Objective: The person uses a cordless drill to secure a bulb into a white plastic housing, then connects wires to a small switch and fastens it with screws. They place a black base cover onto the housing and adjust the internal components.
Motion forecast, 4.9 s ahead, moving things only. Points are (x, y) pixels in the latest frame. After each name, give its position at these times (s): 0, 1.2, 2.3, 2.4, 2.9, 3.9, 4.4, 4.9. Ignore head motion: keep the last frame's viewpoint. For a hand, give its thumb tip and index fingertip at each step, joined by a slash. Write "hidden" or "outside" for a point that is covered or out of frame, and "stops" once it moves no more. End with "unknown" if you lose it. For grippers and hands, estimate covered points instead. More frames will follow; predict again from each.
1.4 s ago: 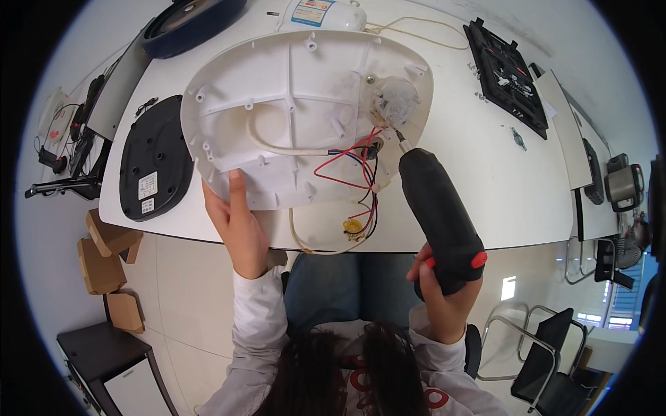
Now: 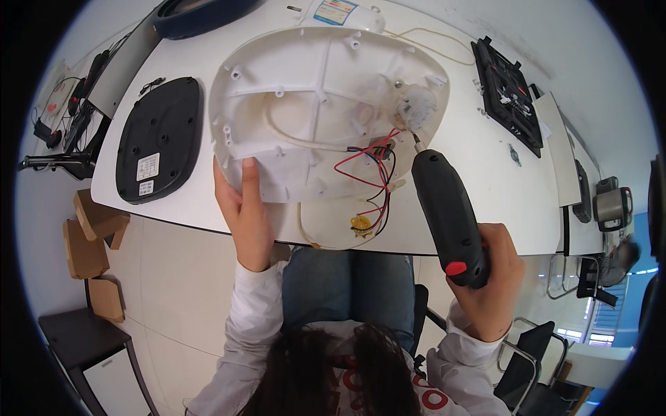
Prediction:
white plastic housing with wires: (325, 114) hidden (322, 114) (322, 114) (321, 115) (301, 120) (294, 122) (304, 125)
black and red cordless drill: (450, 216) (455, 205) (460, 198) (460, 198) (460, 196) (473, 184) (469, 175) (469, 175)
right hand: (445, 265)/(471, 232) (470, 251)/(486, 220) (474, 248)/(488, 212) (475, 247)/(489, 212) (478, 245)/(490, 207) (465, 218)/(479, 195) (488, 193)/(492, 168) (500, 146)/(501, 144)

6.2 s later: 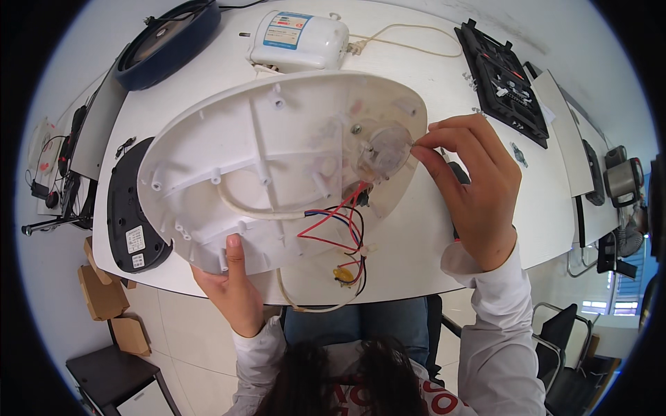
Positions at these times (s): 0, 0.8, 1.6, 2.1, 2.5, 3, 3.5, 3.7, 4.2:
black and red cordless drill: (459, 185) (459, 185) (462, 208) (482, 204) (499, 214) (493, 207) stops
left hand: (228, 237)/(205, 219) (238, 231)/(214, 211) (239, 228)/(214, 203) (240, 227)/(220, 204) stops
right hand: (417, 151)/(431, 143) (415, 138)/(418, 139) (490, 228)/(488, 185) (487, 239)/(496, 215) (484, 259)/(494, 230) (480, 250)/(490, 224) stops

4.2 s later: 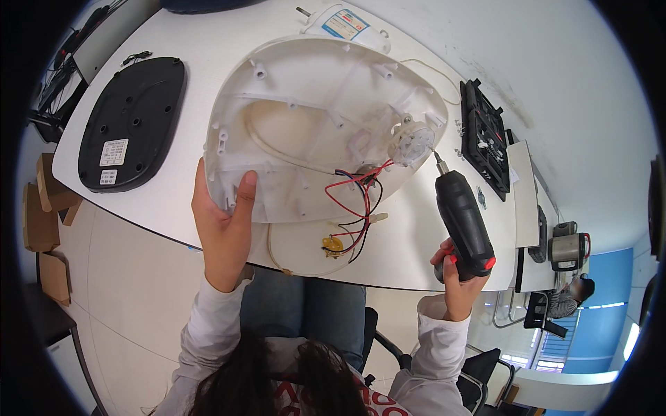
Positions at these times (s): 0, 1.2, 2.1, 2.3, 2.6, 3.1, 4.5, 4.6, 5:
black and red cordless drill: (463, 223) (464, 222) (473, 216) (474, 215) (473, 215) (477, 212) (476, 217) (475, 217) (472, 222)
right hand: (444, 255)/(455, 238) (445, 254)/(455, 236) (457, 257)/(467, 233) (457, 255)/(469, 231) (454, 256)/(469, 234) (455, 249)/(473, 226) (445, 252)/(463, 224) (444, 253)/(462, 225) (448, 257)/(467, 232)

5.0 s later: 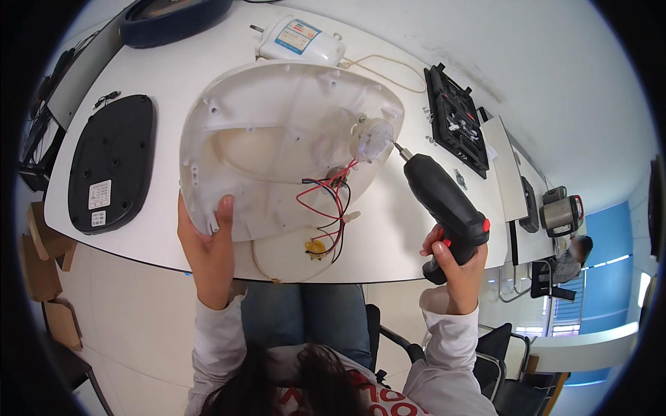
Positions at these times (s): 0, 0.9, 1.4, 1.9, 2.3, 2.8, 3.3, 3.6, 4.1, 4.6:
white plastic housing with wires: (285, 149) (282, 150) (268, 148) (264, 142) (264, 144) (276, 150) stops
black and red cordless drill: (447, 206) (454, 216) (492, 231) (518, 253) (509, 242) (444, 231) (441, 211) (441, 208) stops
left hand: (228, 194)/(205, 171) (228, 195)/(201, 170) (212, 194)/(187, 171) (209, 193)/(187, 169) (209, 194)/(188, 172) (222, 196)/(194, 169) stops
right hand: (429, 244)/(445, 216) (470, 257)/(450, 219) (509, 255)/(459, 226) (509, 271)/(502, 238) (513, 279)/(493, 232) (441, 275)/(444, 236) (436, 250)/(445, 220) (437, 247)/(446, 216) stops

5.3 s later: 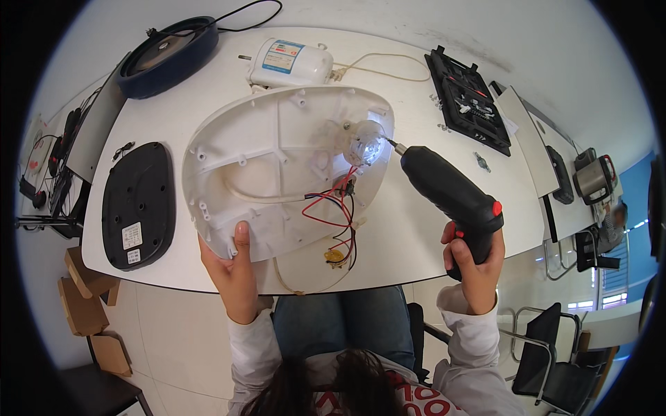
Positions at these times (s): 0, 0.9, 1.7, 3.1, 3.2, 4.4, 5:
white plastic housing with wires: (286, 170) (284, 170) (286, 169) (288, 172) (288, 173) (291, 173) (307, 167)
black and red cordless drill: (456, 194) (454, 193) (455, 193) (448, 189) (448, 190) (446, 177) (477, 179)
left hand: (242, 223)/(213, 202) (240, 223)/(216, 204) (243, 223)/(214, 201) (243, 223)/(218, 203) (244, 223)/(220, 203) (256, 222)/(240, 207) (273, 216)/(250, 203)
right hand: (452, 238)/(463, 203) (441, 241)/(471, 206) (437, 243)/(472, 196) (447, 236)/(481, 174) (446, 236)/(481, 174) (453, 224)/(478, 156) (474, 207)/(474, 189)

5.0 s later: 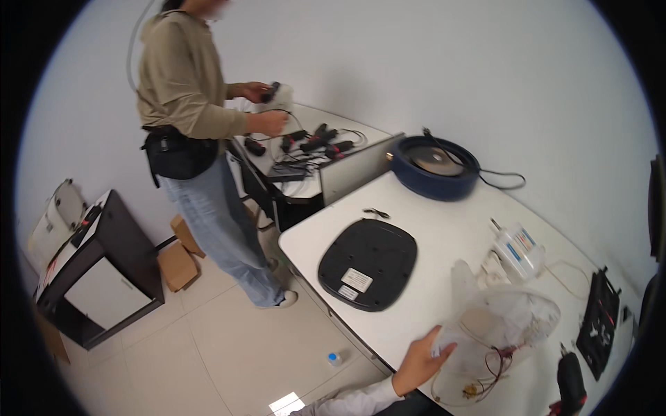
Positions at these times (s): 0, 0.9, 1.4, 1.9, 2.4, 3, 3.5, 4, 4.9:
white plastic housing with wires: (497, 329) (487, 320) (487, 320) (487, 321) (489, 325) (487, 327) (483, 315) (478, 304) (492, 317)
black and red cordless drill: (570, 385) (546, 386) (536, 386) (530, 383) stops
right hand: (556, 402)/(564, 391) (533, 406)/(557, 390) (522, 405)/(549, 385) (543, 373)/(557, 360) (550, 338)/(553, 333) (549, 338)/(550, 335) outside unknown

